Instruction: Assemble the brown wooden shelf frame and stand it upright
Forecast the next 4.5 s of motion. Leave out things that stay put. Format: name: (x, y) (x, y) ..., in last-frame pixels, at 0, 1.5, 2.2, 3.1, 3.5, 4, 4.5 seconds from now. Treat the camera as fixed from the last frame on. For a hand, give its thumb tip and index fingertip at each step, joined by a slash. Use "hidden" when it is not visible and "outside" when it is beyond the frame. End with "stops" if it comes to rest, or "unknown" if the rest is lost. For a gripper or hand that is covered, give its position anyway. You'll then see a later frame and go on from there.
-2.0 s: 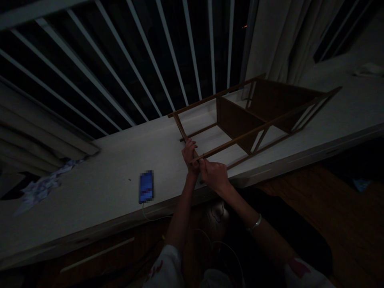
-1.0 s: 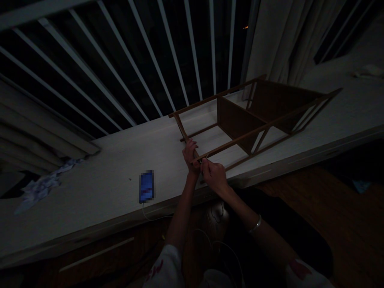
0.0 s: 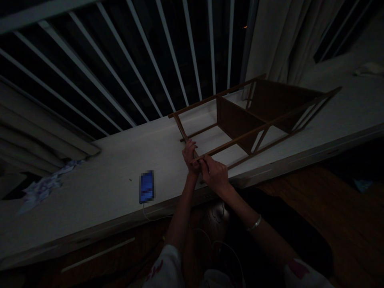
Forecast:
left hand: (195, 163)/(199, 148) (194, 160)/(198, 148) (195, 152)/(198, 149) (195, 161)/(198, 149) stops
right hand: (202, 162)/(202, 162) (202, 167)/(194, 160) (202, 170)/(193, 165) (197, 167)/(200, 167) (199, 164)/(202, 166) (200, 163)/(203, 165) (200, 164)/(200, 164)

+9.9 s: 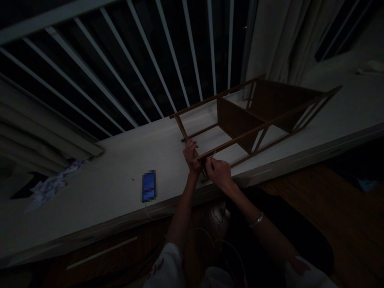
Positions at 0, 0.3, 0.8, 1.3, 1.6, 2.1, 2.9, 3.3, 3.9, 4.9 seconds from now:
brown wooden shelf frame: (239, 124) (241, 124) (246, 125) (250, 128) (255, 129) (255, 129) (247, 127) (235, 129) (213, 138) (206, 138)
small metal hex key: (211, 155) (217, 157) (220, 162) (222, 167) (223, 168) (224, 167) (230, 165) (229, 165) (216, 174) hidden
left hand: (195, 162)/(199, 148) (196, 162)/(199, 147) (200, 165)/(200, 149) (200, 165)/(201, 150) (201, 166)/(202, 150) (219, 172)/(221, 141) (250, 144)/(233, 150) (230, 146)/(215, 152) (191, 157)/(181, 162) (185, 159)/(179, 162)
right hand: (207, 160)/(208, 165) (211, 160)/(212, 166) (216, 166)/(217, 171) (219, 173)/(219, 177) (220, 174)/(221, 178) (221, 173)/(222, 176) (226, 170)/(226, 174) (225, 171)/(225, 174) (216, 177)/(218, 180) (210, 182)/(213, 185)

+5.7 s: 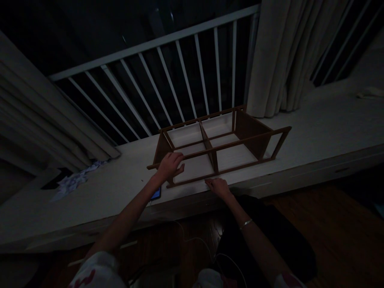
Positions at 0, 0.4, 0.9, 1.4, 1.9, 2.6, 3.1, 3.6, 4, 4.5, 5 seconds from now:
left hand: (183, 165)/(186, 158) (196, 190)/(200, 184) (199, 188)/(201, 184) (199, 185)/(201, 186) (198, 182)/(200, 182) (199, 184)/(200, 181) (188, 182)/(187, 175) stops
right hand: (207, 182)/(208, 181) (205, 185)/(208, 186) (205, 186)/(206, 187) (202, 184)/(204, 185) (203, 181)/(203, 181) (205, 179)/(204, 179) (216, 173)/(215, 172) (220, 174)/(221, 166) stops

